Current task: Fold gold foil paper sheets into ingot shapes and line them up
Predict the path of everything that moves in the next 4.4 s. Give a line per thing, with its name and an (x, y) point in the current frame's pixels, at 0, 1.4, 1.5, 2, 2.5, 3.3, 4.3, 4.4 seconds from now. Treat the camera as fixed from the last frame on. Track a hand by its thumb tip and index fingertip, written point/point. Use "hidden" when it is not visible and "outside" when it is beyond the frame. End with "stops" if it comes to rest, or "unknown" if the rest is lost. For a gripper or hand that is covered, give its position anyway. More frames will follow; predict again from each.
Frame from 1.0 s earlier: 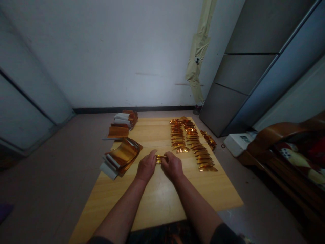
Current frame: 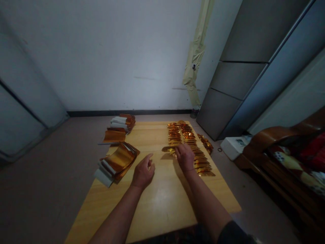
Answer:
folded gold foil ingot: (171, 149) (181, 124) (182, 123) hidden hidden hidden hidden hidden
gold foil sheet with white back: (120, 159) (120, 159) (120, 159) (120, 159) (120, 159) (123, 152) (127, 152) (130, 152)
left hand: (152, 164)/(153, 155) (151, 163)/(153, 161) (151, 163)/(153, 160) (146, 158)/(145, 163) (131, 160)/(130, 157) (134, 158)/(135, 155) (131, 158)/(135, 155) (134, 160)/(138, 157)
right hand: (177, 147)/(176, 150) (184, 125)/(184, 126) (184, 123)/(184, 125) (166, 164)/(166, 168) stops

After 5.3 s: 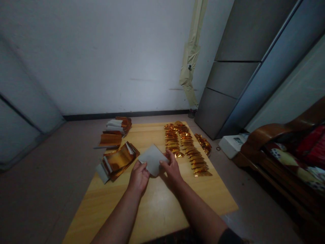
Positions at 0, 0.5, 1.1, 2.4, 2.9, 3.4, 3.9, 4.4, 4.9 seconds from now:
gold foil sheet with white back: (153, 160) (156, 167) (156, 171) (154, 167) stops
left hand: (148, 161)/(146, 156) (150, 169)/(155, 161) (153, 172)/(157, 172) (147, 168)/(149, 160) (148, 169)/(152, 165) (149, 170)/(151, 165) (149, 171)/(152, 166) (152, 169)/(151, 165) (152, 173)/(150, 164)
right hand: (161, 162)/(164, 150) (164, 171)/(160, 167) (166, 175)/(163, 174) (160, 159)/(162, 161) (161, 159)/(162, 161) (161, 159)/(161, 160) (160, 159)/(162, 160) (161, 167)/(162, 168) (158, 171)/(162, 170)

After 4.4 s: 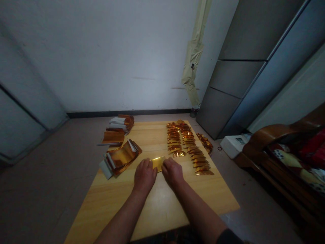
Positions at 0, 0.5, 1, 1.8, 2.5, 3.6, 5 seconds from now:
left hand: (154, 167)/(153, 163) (154, 170)/(152, 162) (151, 172)/(152, 162) (150, 175)/(152, 162) (151, 172)/(152, 163) (148, 164)/(149, 157) (152, 165)/(152, 167)
right hand: (163, 165)/(164, 166) (160, 169)/(163, 167) (167, 169)/(167, 169) (171, 172)/(164, 164) (162, 170)/(160, 171) (163, 161)/(162, 158) (162, 161)/(161, 164)

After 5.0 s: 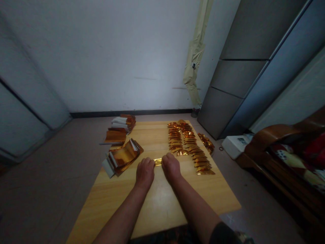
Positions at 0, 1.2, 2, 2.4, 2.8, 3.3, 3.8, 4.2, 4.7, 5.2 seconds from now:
left hand: (153, 164)/(154, 166) (150, 170)/(154, 167) (154, 167)/(155, 167) (154, 165)/(156, 164) (153, 165)/(156, 162) (153, 164)/(155, 159) (152, 164)/(153, 160) stops
right hand: (163, 160)/(163, 163) (163, 164)/(163, 162) (170, 163)/(166, 163) (167, 165)/(163, 160) (164, 165)/(163, 162) stops

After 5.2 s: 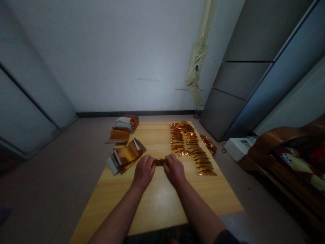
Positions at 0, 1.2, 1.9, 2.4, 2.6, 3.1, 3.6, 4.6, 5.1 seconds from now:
left hand: (153, 164)/(155, 160) (156, 166)/(158, 168) (154, 163)/(156, 162) (154, 162)/(154, 164) (154, 163)/(154, 164) (154, 165)/(155, 166) (153, 170)/(156, 170) stops
right hand: (166, 164)/(165, 157) (167, 164)/(166, 168) (168, 161)/(169, 164) (167, 161)/(169, 164) (167, 161)/(169, 164) (167, 162)/(165, 164) (161, 163)/(165, 161) (170, 164)/(167, 164) (172, 163)/(168, 164)

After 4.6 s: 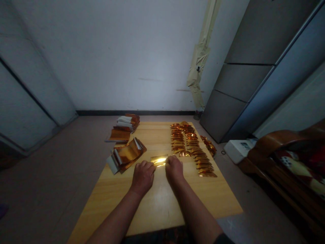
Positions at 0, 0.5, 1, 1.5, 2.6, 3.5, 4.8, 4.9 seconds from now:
right hand: (170, 164)/(167, 164) (172, 163)/(168, 164) (171, 162)/(168, 158) (157, 163)/(159, 163) (168, 165)/(165, 163) (169, 166)/(168, 159) (169, 173)/(166, 171) (169, 174)/(166, 172)

